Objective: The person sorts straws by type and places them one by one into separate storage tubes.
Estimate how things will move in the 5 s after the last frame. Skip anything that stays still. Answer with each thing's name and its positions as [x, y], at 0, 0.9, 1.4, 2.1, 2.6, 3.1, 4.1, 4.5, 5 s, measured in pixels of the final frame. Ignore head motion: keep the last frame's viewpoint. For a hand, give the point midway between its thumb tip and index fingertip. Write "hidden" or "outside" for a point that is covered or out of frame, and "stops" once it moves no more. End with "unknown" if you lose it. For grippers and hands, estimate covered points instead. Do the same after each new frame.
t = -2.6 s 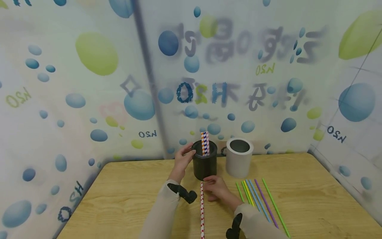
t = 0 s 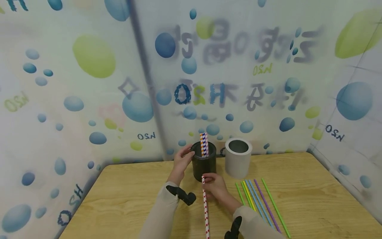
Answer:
white paper straw with red dots: [206, 208] [208, 196] [210, 187] [211, 161] [212, 138] [212, 130] [211, 143] [210, 146] [209, 147]
right hand: [199, 182] [199, 168] [203, 159] [206, 135] [211, 114] [213, 107] [210, 125] [207, 131] [205, 134]

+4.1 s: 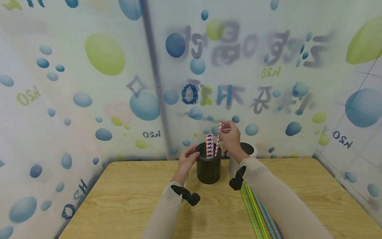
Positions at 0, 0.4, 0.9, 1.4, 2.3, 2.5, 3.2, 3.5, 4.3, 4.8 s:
left hand: [195, 149] [195, 149] [195, 149] [194, 149] [190, 142] [194, 137] [227, 139] [232, 144] [234, 148] [232, 149]
right hand: [216, 126] [213, 132] [211, 135] [210, 139] [219, 132] [225, 132] [250, 136] [261, 144] [265, 173] [267, 181]

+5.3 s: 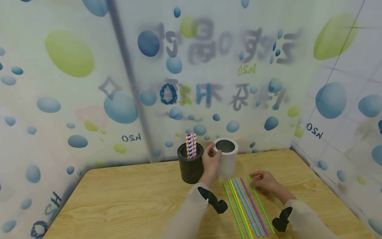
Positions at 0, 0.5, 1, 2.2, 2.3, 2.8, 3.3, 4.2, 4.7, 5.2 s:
green plastic straw: [261, 204] [261, 204] [261, 202] [257, 177] [256, 170] [243, 145] [234, 129] [228, 135] [223, 141] [221, 142]
right hand: [248, 181] [247, 183] [248, 182] [248, 150] [248, 144] [238, 121] [233, 107] [226, 118] [220, 130] [217, 134]

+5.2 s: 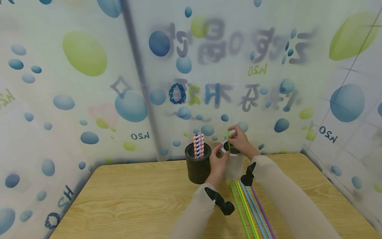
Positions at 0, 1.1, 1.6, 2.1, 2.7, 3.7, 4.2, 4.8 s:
right hand: [225, 135] [226, 136] [228, 135] [230, 136] [240, 145] [249, 181] [247, 184] [247, 185]

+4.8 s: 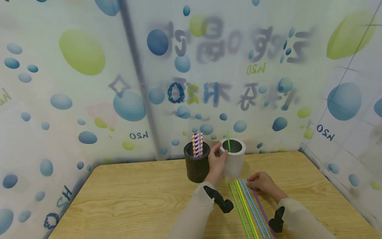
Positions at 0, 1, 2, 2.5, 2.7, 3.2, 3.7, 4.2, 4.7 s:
purple plastic straw: [261, 207] [264, 205] [256, 171] [248, 142] [246, 135] [241, 125] [239, 134] [237, 140] [233, 142]
right hand: [246, 184] [250, 181] [247, 143] [243, 120] [243, 113] [240, 103] [235, 116] [233, 130] [229, 134]

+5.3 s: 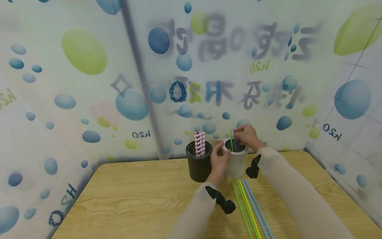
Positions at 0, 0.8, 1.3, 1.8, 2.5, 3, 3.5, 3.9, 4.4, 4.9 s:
right hand: [232, 133] [231, 134] [234, 137] [241, 144] [246, 157] [249, 175] [246, 183] [245, 185] stops

